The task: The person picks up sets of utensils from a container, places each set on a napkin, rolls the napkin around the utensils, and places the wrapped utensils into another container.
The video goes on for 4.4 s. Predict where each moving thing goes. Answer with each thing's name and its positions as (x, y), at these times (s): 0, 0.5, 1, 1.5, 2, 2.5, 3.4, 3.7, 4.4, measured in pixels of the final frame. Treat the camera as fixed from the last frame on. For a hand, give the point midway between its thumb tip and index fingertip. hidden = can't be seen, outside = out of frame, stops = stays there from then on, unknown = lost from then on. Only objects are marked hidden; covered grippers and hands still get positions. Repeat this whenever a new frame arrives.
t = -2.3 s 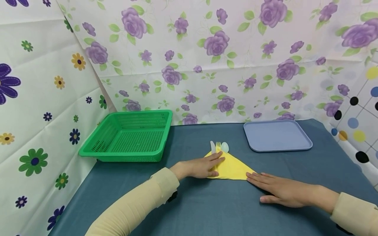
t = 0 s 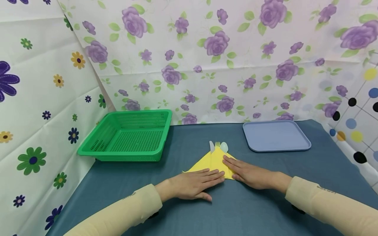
left hand: (215, 187) (213, 184) (204, 183) (195, 182) unknown

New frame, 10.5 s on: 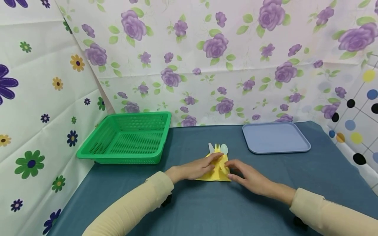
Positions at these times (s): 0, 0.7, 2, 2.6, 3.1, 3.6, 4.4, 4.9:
left hand: (217, 159) (217, 158) (213, 178) (212, 177) stops

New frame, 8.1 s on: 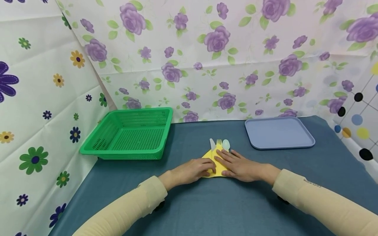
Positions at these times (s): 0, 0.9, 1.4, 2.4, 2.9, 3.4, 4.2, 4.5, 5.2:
left hand: (210, 173) (209, 173) (206, 176) (205, 174) (203, 172) (201, 166) (195, 162) (195, 164) (191, 167)

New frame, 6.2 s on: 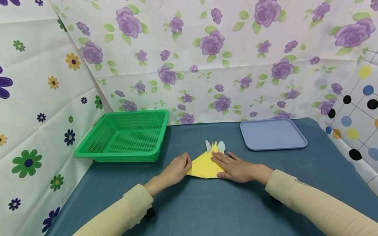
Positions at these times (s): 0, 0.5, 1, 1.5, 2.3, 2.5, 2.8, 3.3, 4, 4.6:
yellow napkin: (207, 167) (207, 166) (207, 166) (209, 166) (216, 167) (216, 167) (218, 167) (216, 164) stops
left hand: (189, 162) (192, 165) (192, 156) (197, 163) (214, 160) (214, 161) (215, 162) (217, 171) (220, 170) (219, 175)

